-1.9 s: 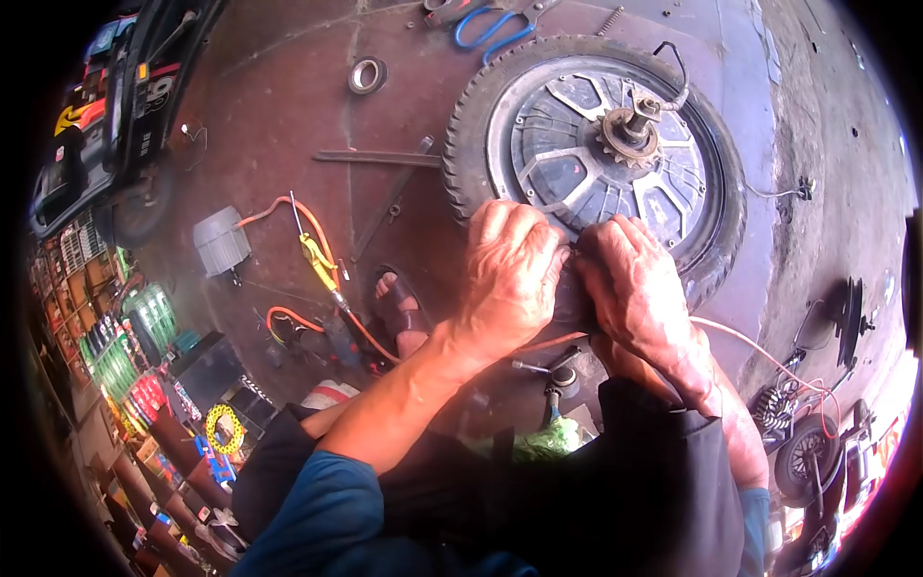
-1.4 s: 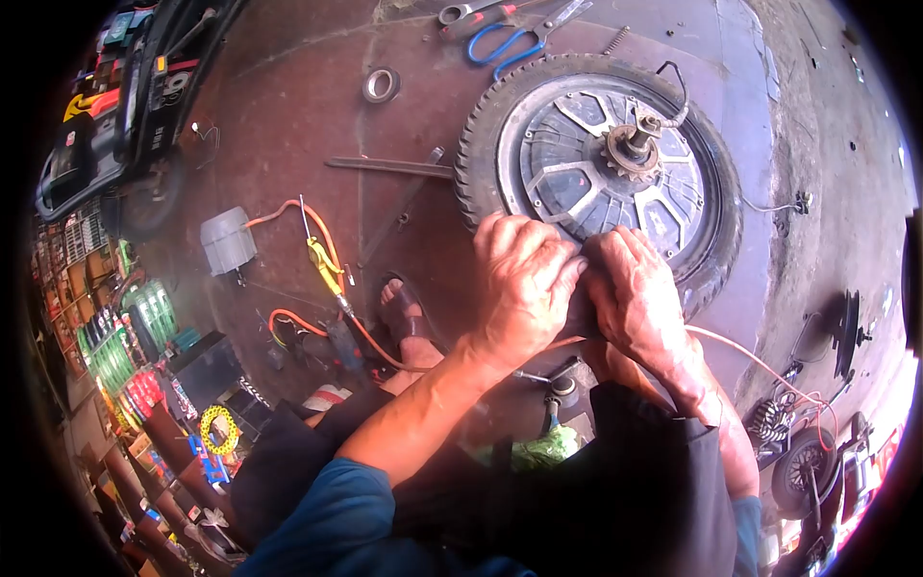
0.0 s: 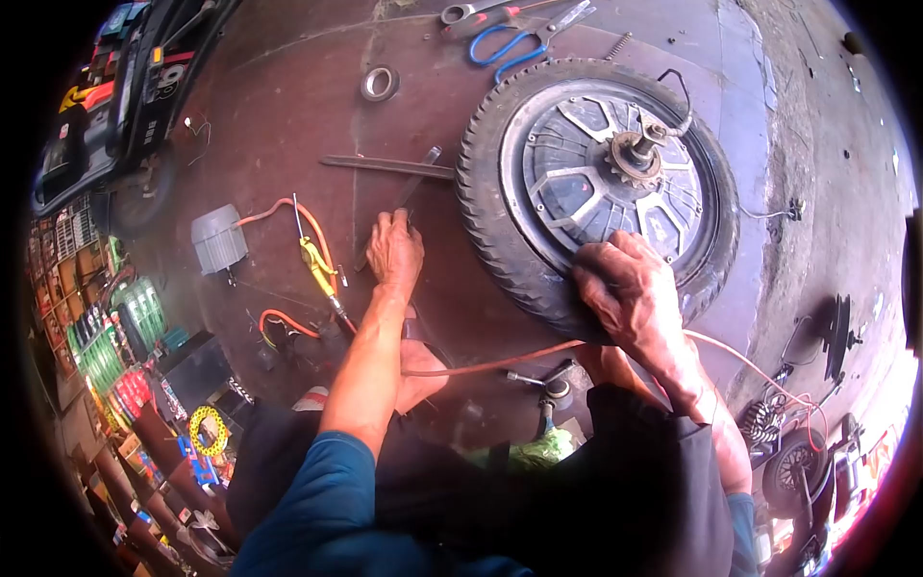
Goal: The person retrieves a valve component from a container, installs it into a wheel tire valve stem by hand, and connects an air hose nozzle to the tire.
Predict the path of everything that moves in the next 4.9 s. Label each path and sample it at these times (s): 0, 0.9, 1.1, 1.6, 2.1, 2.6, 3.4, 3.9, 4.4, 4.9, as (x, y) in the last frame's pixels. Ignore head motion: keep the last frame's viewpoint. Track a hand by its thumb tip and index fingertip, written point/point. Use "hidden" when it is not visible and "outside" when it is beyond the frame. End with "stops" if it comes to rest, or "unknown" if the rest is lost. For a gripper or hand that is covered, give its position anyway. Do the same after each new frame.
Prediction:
small metal valve core tool: hidden (541, 268) (552, 267) (558, 266) stops
left hand: (409, 227)/(403, 213) (530, 274)/(541, 248) (543, 274)/(551, 248) (557, 273)/(558, 256) (548, 271)/(551, 255) (553, 273)/(555, 255) (555, 265)/(558, 254) (551, 267)/(554, 255) (551, 275)/(564, 258) (546, 269)/(560, 245)
right hand: (589, 280)/(587, 269) (593, 280)/(590, 264) (594, 281)/(591, 266) (596, 282)/(601, 282) (594, 286)/(601, 291) (600, 284)/(600, 278) (594, 284)/(591, 262) (594, 282)/(591, 263) (598, 283)/(600, 277) (595, 281)/(596, 269)

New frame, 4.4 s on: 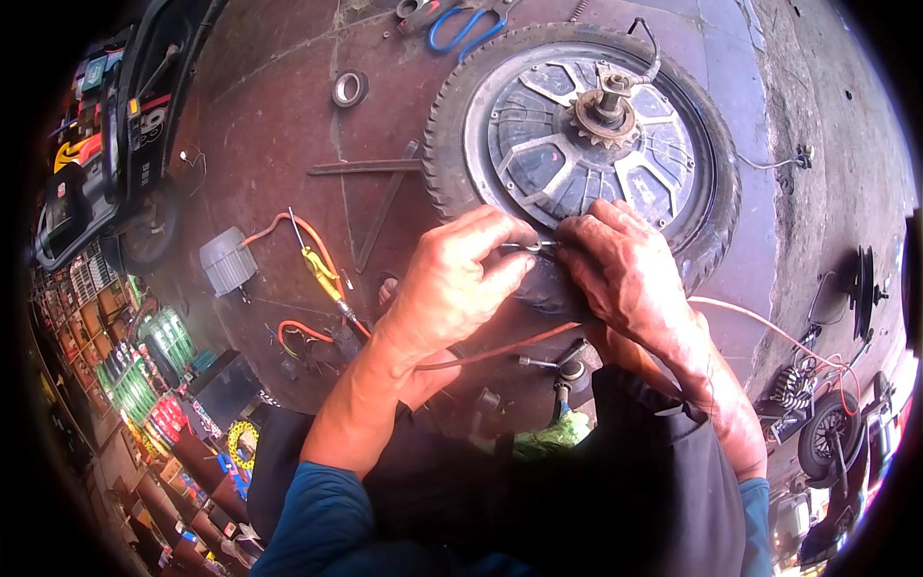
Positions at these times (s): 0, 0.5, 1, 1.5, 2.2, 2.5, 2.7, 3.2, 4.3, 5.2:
left hand: (521, 256)/(532, 236) (517, 249)/(530, 222) (531, 251)/(542, 234) (546, 247)/(549, 237) (538, 243)/(538, 244) (545, 240)/(541, 238) (535, 239)/(539, 229) (544, 245)/(551, 232) (538, 245)/(546, 241) (536, 249)/(542, 227)

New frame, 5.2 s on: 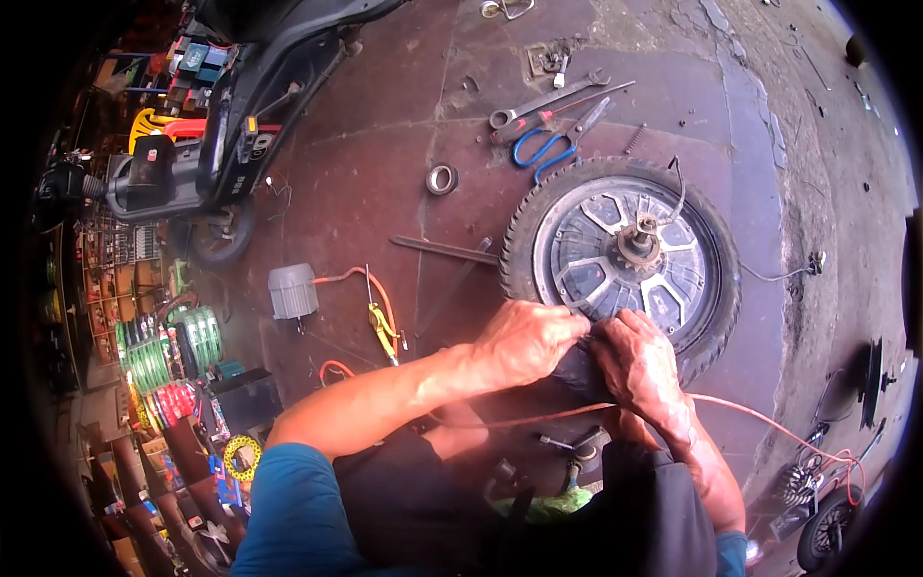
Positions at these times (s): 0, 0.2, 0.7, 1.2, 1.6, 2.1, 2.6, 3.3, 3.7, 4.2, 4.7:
left hand: (573, 338)/(581, 324) (576, 339)/(580, 333) (576, 342)/(581, 326) (576, 337)/(589, 309) (579, 338)/(581, 334) (581, 338)/(581, 335) (583, 335)/(578, 343) (571, 342)/(570, 339) (582, 339)/(570, 351) (579, 336)/(568, 338) (577, 340)/(584, 328)

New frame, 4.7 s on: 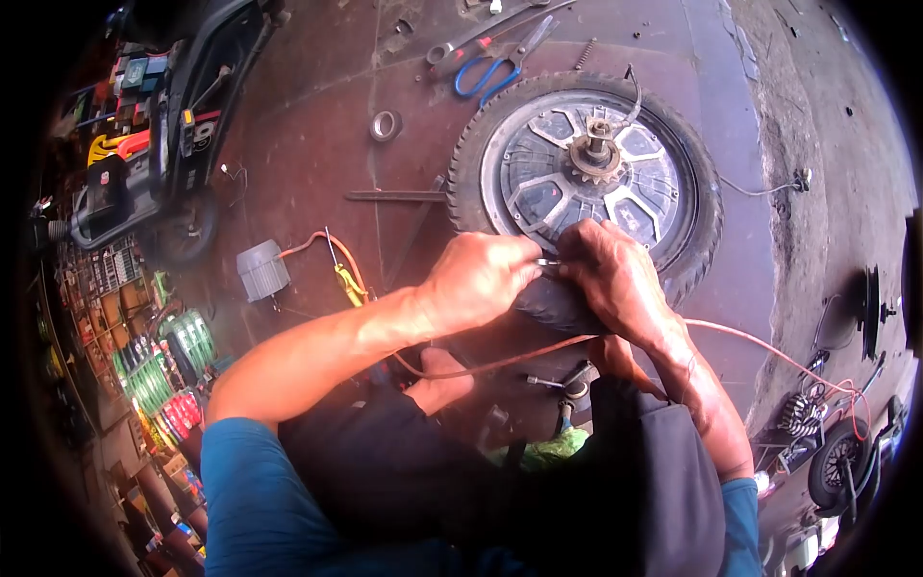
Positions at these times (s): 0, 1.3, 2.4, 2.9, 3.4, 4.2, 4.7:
small metal valve core tool: (545, 263) (539, 266) hidden (385, 287) hidden hidden hidden
yellow air blow gun: (349, 284) (349, 284) (349, 284) (349, 284) (348, 301) (209, 304) hidden
long orange air hose with metal coupler: (534, 355) (534, 355) (534, 355) (534, 355) (515, 325) (440, 434) outside
left hand: (535, 267)/(543, 253) (535, 266)/(522, 282) (643, 359)/(657, 334) (392, 292)/(386, 276) (385, 338)/(385, 343) (240, 344)/(256, 345) unknown
right hand: (575, 268)/(575, 252) (574, 267)/(572, 247) (745, 361)/(693, 313) (693, 494)/(707, 484) (709, 472)/(715, 458) (799, 541)/(830, 515) unknown

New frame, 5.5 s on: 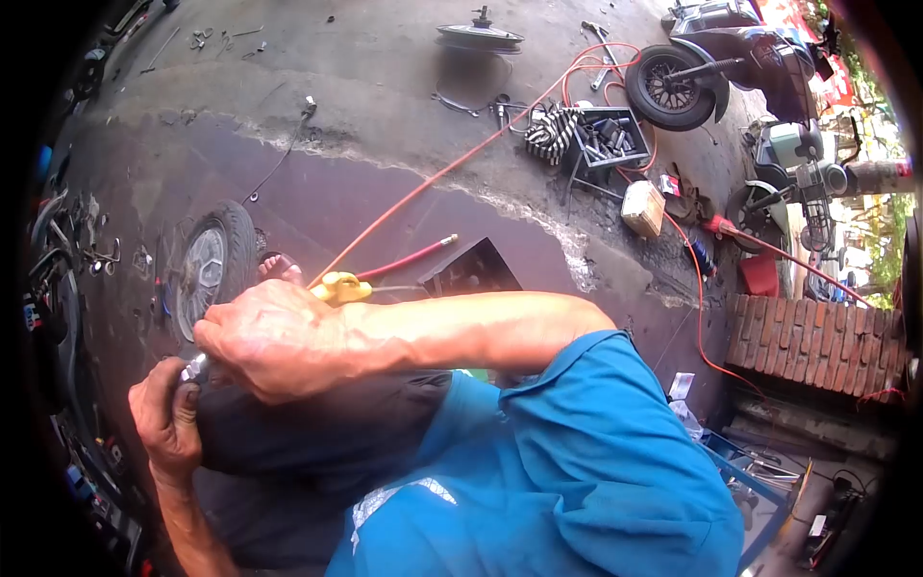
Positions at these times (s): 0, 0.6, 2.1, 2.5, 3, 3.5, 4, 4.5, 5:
yellow air blow gun: (340, 288) (582, 313) (432, 394) (432, 394) (432, 394) hidden hidden hidden hidden
long orange air hose with metal coupler: (418, 189) (400, 213) (333, 274) (356, 291) (372, 317) (391, 248) (264, 266) (288, 276) (334, 273)
short red inflator hose nozzle: (407, 260) (407, 260) (412, 42) outside (60, 236) hidden (134, 437) (150, 450) (185, 444)
left hand: (186, 384)/(178, 366) (61, 343)/(67, 340) (62, 308)/(64, 294) (84, 323)/(89, 318) (92, 289)/(74, 277) unknown
right hand: (225, 375)/(228, 346) (584, 285)/(586, 281) outside outside unknown

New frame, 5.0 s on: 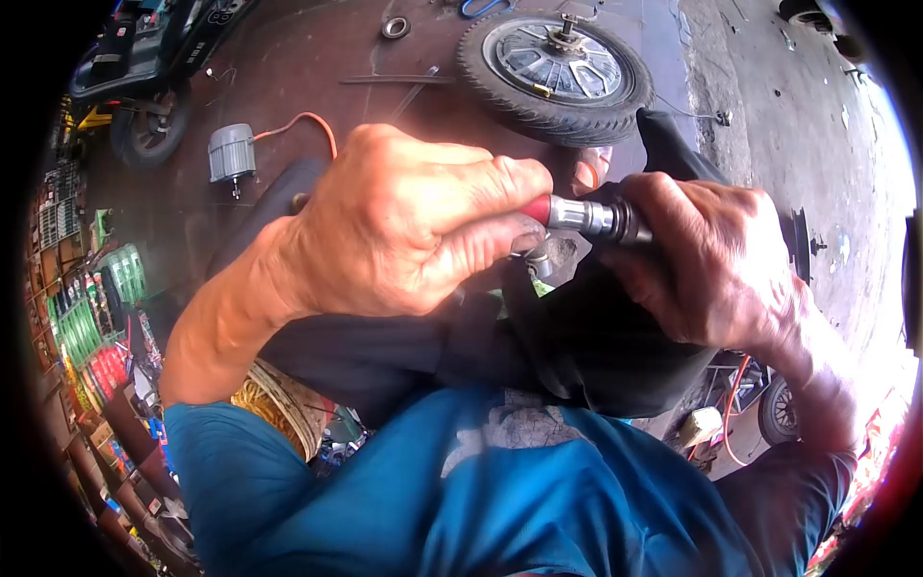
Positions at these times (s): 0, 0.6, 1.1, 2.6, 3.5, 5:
long orange air hose with metal coupler: (627, 224) (597, 40) (638, 52) (756, 216) (746, 339) (703, 139)
short red inflator hose nozzle: (539, 211) (447, 19) outside (415, 129) (392, 263) (373, 154)
left hand: (510, 229)/(540, 174) (406, 11)/outside (288, 77)/(286, 87) (428, 118)/outside (554, 348)/(575, 317) (317, 54)/(317, 53)
right hand: (628, 252)/(628, 194) (590, 67)/(609, 36) (628, 65)/(630, 49) (735, 257)/(754, 182) (599, 346)/(629, 331) (557, 126)/(558, 112)

